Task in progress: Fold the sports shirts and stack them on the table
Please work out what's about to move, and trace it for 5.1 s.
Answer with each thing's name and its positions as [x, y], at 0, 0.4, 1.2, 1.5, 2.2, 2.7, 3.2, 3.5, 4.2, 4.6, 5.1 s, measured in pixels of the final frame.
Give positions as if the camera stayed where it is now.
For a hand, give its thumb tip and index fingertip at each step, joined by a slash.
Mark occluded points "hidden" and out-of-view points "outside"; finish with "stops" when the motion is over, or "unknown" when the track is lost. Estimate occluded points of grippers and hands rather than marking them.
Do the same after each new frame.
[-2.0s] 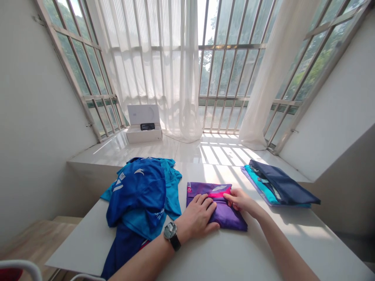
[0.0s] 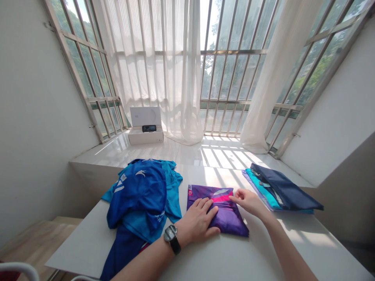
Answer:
purple sports shirt: [219, 211] [218, 213] [218, 213] [217, 212] [216, 209] [215, 210] [213, 208] stops
left hand: [222, 231]/[219, 208] [221, 232]/[218, 208] [222, 230]/[217, 205] [222, 230]/[216, 203] [220, 224]/[215, 201] [219, 222]/[215, 202] [197, 206]/[194, 202] [194, 203]/[189, 201] [195, 206]/[194, 199] [195, 205]/[202, 201] [198, 205]/[202, 204]
right hand: [228, 196]/[238, 201] [217, 204]/[217, 207] [219, 204]/[217, 206] [217, 204]/[216, 203] [217, 201]/[219, 205] [216, 204]/[213, 201] [218, 203]/[218, 207] [218, 203]/[219, 207] [218, 202]/[219, 206] [215, 204]/[216, 205] [212, 207]/[210, 204]

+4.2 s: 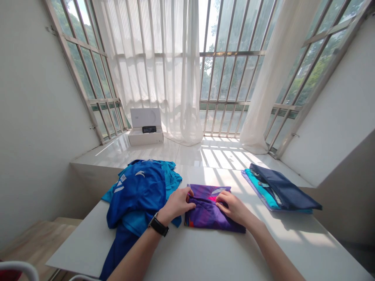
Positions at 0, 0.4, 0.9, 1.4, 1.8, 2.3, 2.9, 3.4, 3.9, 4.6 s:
left hand: [194, 206]/[193, 199] [194, 205]/[200, 201] [197, 205]/[201, 204] [190, 200]/[191, 202] [194, 198]/[195, 200] [199, 205]/[198, 205] [199, 206]/[194, 203] [199, 207]/[201, 205] [199, 208]/[200, 205] [199, 200]/[196, 204]
right hand: [217, 202]/[218, 206] [214, 204]/[215, 205] [211, 207]/[209, 204] [215, 202]/[219, 207] [216, 200]/[219, 207] [222, 193]/[220, 196] [214, 209]/[220, 211] [214, 207]/[220, 211] [219, 203]/[231, 212] [220, 205]/[229, 207]

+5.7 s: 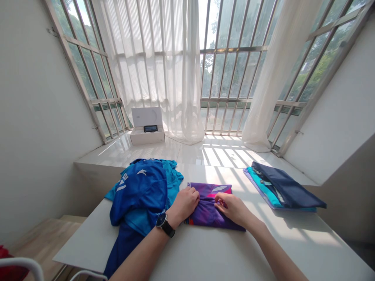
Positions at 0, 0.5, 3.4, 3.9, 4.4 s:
purple sports shirt: [213, 207] [211, 206] hidden [207, 223] [228, 224]

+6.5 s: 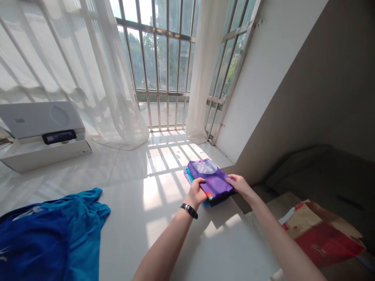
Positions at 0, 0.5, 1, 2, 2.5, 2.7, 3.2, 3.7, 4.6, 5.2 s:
royal blue printed sports shirt: [34, 246] [34, 246] [34, 246] outside outside outside outside outside [155, 236] [156, 232]
left hand: [209, 181]/[210, 179] [205, 205]/[201, 199] outside/[58, 263] outside outside outside unknown
right hand: [223, 178]/[223, 179] [223, 183]/[227, 177] [208, 190]/[223, 179] [16, 274]/[41, 261] outside outside outside outside/[218, 274] [156, 213]/[160, 197] [161, 207]/[161, 204]

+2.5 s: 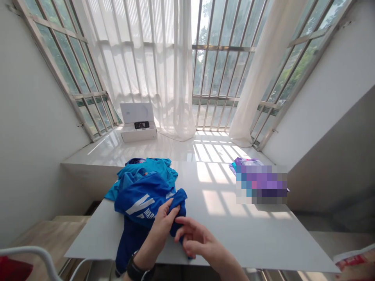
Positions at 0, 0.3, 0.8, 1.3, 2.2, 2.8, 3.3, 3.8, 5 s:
royal blue printed sports shirt: [151, 203] [161, 210] [190, 234] [216, 239] [203, 205] [205, 201] [207, 199] [207, 200] [207, 203]
left hand: [181, 204]/[181, 199] [201, 213]/[206, 214] unknown
right hand: [185, 241]/[176, 218] [202, 236]/[198, 201] [221, 232]/[221, 239] [286, 239]/[274, 216] [208, 186]/[210, 177] [213, 182]/[212, 181] [213, 187]/[212, 182] [215, 188]/[218, 192] [216, 188]/[218, 191]

